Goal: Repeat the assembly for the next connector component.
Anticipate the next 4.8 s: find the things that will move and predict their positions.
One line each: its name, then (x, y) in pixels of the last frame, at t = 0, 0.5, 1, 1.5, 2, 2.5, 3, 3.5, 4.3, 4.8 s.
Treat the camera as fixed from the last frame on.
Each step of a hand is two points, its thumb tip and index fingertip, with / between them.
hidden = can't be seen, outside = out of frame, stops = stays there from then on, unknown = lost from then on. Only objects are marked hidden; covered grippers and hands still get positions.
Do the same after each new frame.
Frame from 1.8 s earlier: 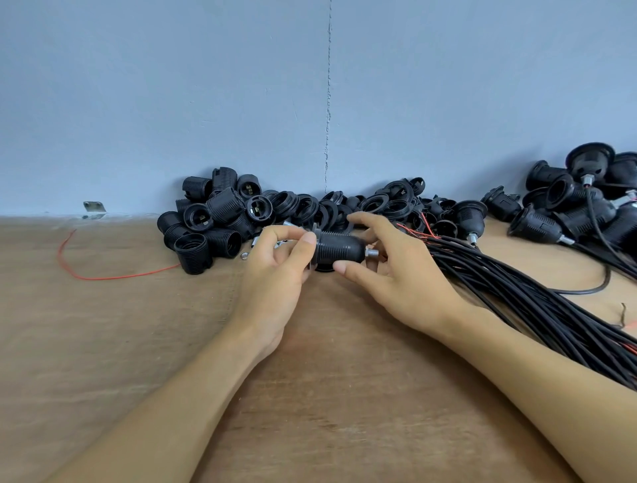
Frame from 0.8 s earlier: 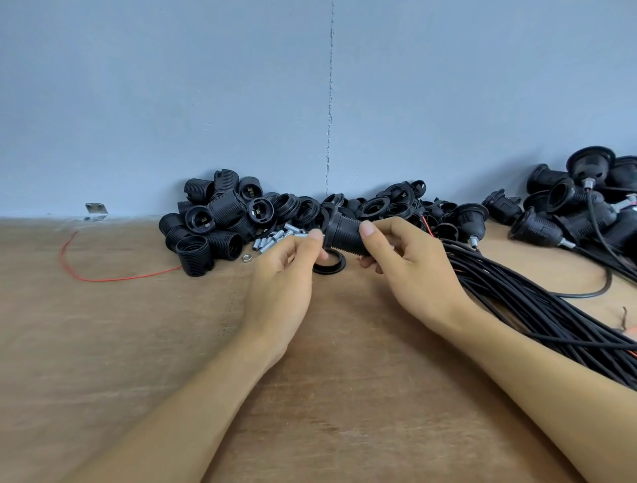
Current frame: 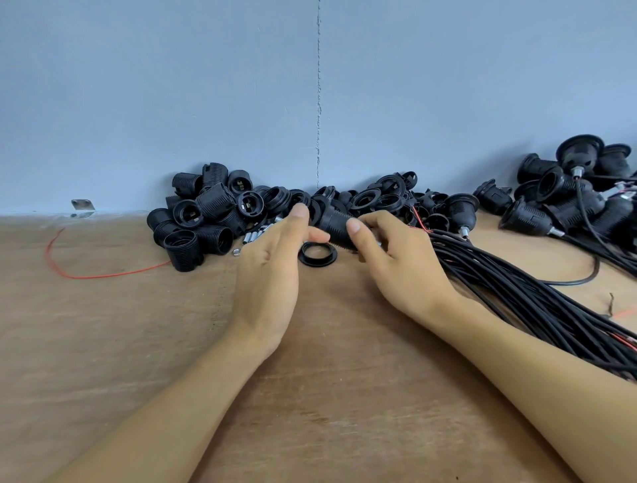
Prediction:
black lamp socket with collar and cord: (336, 225) (326, 247) (322, 243) (340, 221) (355, 188) (442, 155) (469, 196) (481, 206) stops
left hand: (303, 203)/(334, 230) (278, 200)/(327, 211) (283, 206)/(330, 223) (285, 214)/(327, 244) (322, 245)/(338, 256) (329, 247)/(341, 265) (333, 249)/(346, 266) (335, 251)/(347, 265) (307, 271)/(323, 257) (278, 265)/(289, 243)
right hand: (354, 220)/(352, 226) (337, 239)/(340, 238) (335, 236)/(335, 238) (354, 216)/(356, 220) (357, 191)/(376, 172) (443, 144)/(473, 145) (475, 191)/(493, 177) (389, 215)/(391, 208) (339, 229)/(337, 216) (313, 232)/(312, 230)

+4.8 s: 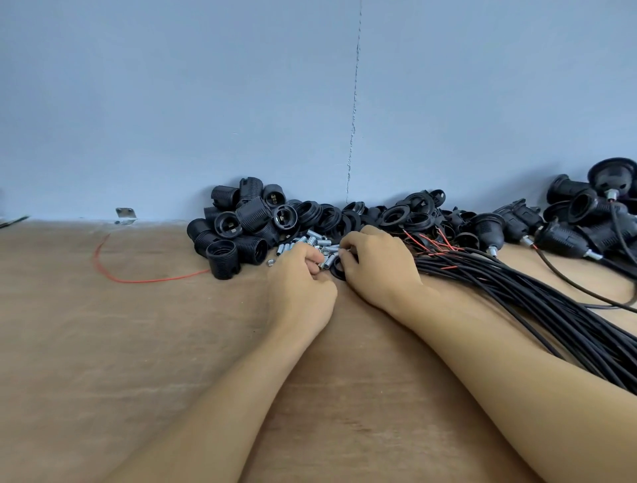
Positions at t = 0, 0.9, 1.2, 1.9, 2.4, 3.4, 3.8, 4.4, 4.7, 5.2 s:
small silver nut: (271, 262) hidden hidden hidden (306, 265) (344, 271) (345, 265) (347, 260) stops
silver threaded tube: hidden hidden hidden hidden (332, 264) (354, 270) (355, 264) stops
left hand: (312, 277)/(324, 256) (296, 275)/(290, 261) (299, 274)/(301, 252) (305, 267)/(309, 266) (299, 270)/(307, 258) (343, 278)/(343, 267) (344, 272)/(345, 260) (345, 265)/(351, 255) stops
right hand: (345, 246)/(343, 244) (323, 267)/(316, 249) (323, 266)/(320, 242) (328, 266)/(335, 252) (331, 262)/(331, 253) (363, 273)/(354, 263) (364, 268)/(357, 258) (366, 263)/(360, 252) stops

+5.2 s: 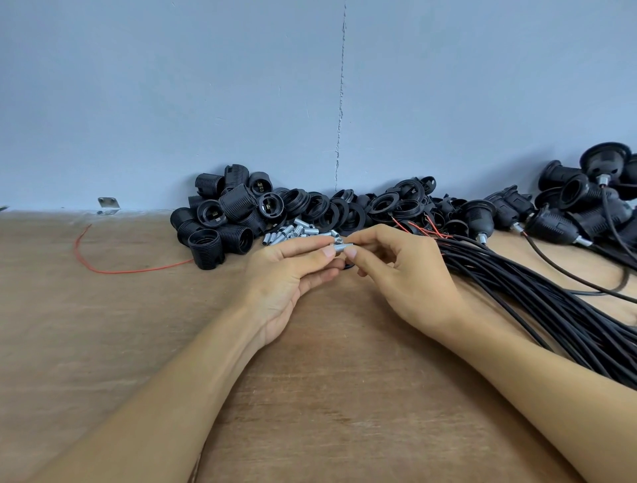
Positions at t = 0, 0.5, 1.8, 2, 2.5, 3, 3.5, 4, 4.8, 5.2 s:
left hand: (331, 253)/(333, 242) (333, 256)/(334, 243) (330, 262)/(342, 248) (329, 266)/(354, 252) (327, 267)/(356, 247) (328, 269)/(355, 244) (326, 268)/(351, 236) (344, 251)/(350, 251) (342, 256)/(343, 249) (342, 257)/(343, 248)
right hand: (348, 250)/(342, 241) (351, 244)/(346, 251) (347, 256)/(346, 253) (354, 249)/(353, 247) (356, 249)/(355, 247) (356, 249)/(353, 248) (352, 255)/(351, 252) stops

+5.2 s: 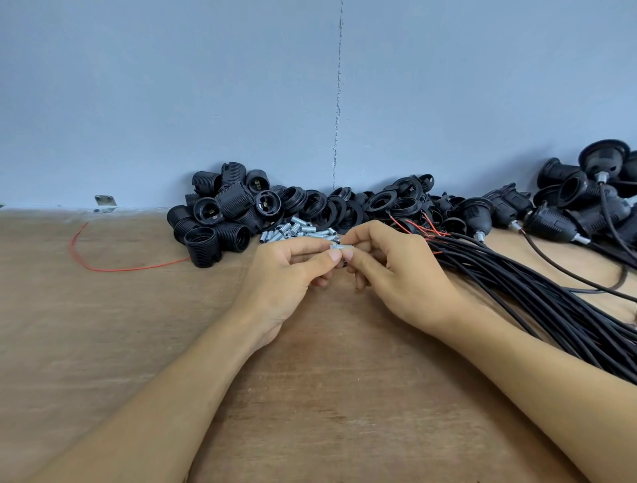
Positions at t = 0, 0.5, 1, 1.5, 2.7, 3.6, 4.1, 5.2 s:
small silver nut: (336, 247) (344, 246) (347, 249) hidden (345, 256) (351, 257) (353, 263) (330, 273)
silver threaded tube: (341, 247) (348, 246) (351, 249) hidden (350, 255) (354, 256) (357, 260) (334, 273)
left hand: (338, 255)/(339, 246) (350, 256)/(354, 239) (348, 250)/(352, 251) (351, 247)/(357, 258) (353, 259)/(356, 263) (360, 265)/(356, 265) (352, 269)/(350, 264) (287, 265)/(293, 241)
right hand: (346, 247)/(344, 250) (354, 231)/(359, 266) (354, 229)/(358, 267) (354, 234)/(363, 265) (351, 234)/(358, 274) (351, 242)/(357, 281) (346, 243)/(384, 263) (334, 279)/(336, 273)

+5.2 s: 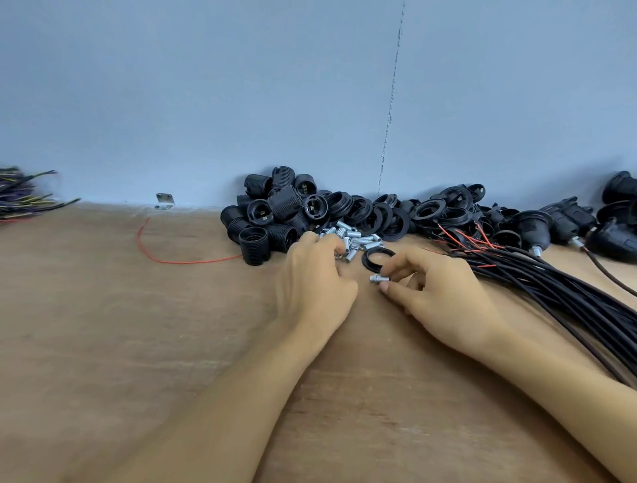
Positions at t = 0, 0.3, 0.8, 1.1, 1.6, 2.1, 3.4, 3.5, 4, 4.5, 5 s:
small silver nut: (376, 279) (374, 281) (385, 272) (417, 245) hidden hidden hidden (384, 244) (390, 251) (387, 257) (390, 259)
silver threaded tube: (381, 279) (379, 283) (390, 274) (420, 247) (441, 228) (460, 212) (396, 239) (389, 243) (396, 252) (394, 257) (395, 260)
black socket end cap: hidden hidden hidden hidden hidden hidden (379, 232) (361, 245) (369, 252) (373, 257) (377, 257)
left hand: (333, 268)/(339, 245) (310, 260)/(298, 221) (323, 256)/(321, 225) (359, 264)/(364, 238) (388, 274)/(395, 262) (388, 273)/(394, 271) (373, 228)/(380, 233) (375, 231)/(381, 236) (378, 273)/(371, 238) (384, 278)/(379, 242) (389, 275)/(386, 238)
right hand: (380, 285)/(384, 279) (377, 289)/(381, 285) (390, 276)/(392, 270) (430, 240)/(405, 239) (453, 227)/(452, 227) (448, 211)/(447, 213) (378, 243)/(379, 223) (372, 254)/(369, 235) (398, 257)/(387, 240) (396, 262)/(393, 255) (396, 259)/(393, 257)

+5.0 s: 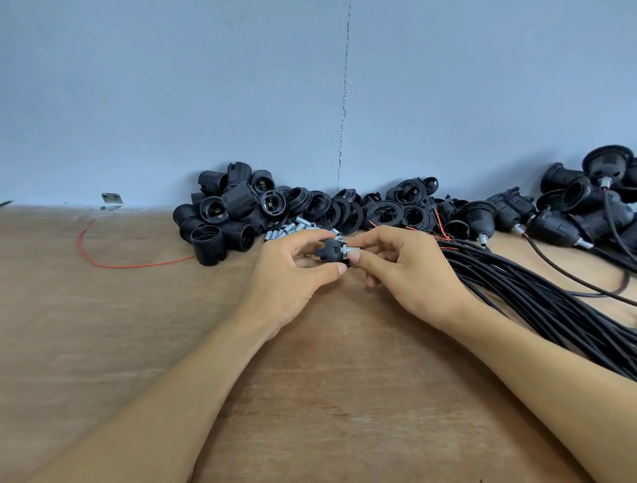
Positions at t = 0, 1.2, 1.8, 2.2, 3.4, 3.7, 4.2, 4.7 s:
black socket end cap: (332, 251) (337, 251) (342, 255) (343, 255) (357, 275) (357, 275) (349, 269) (346, 266)
black two-core cable: hidden hidden hidden hidden (489, 280) (448, 276) (392, 277) (426, 198)
left hand: (345, 268)/(340, 232) (349, 267)/(349, 235) (364, 270)/(359, 242) (356, 269)/(360, 238) (379, 287)/(374, 266) (378, 287)/(372, 263) (364, 284)/(353, 249) (359, 281)/(351, 257)
right hand: (352, 252)/(349, 251) (355, 237)/(358, 252) (359, 239)/(370, 271) (359, 233)/(366, 269) (415, 213)/(413, 213) (393, 193)/(387, 186) (382, 278)/(390, 278) (424, 151)/(415, 160)

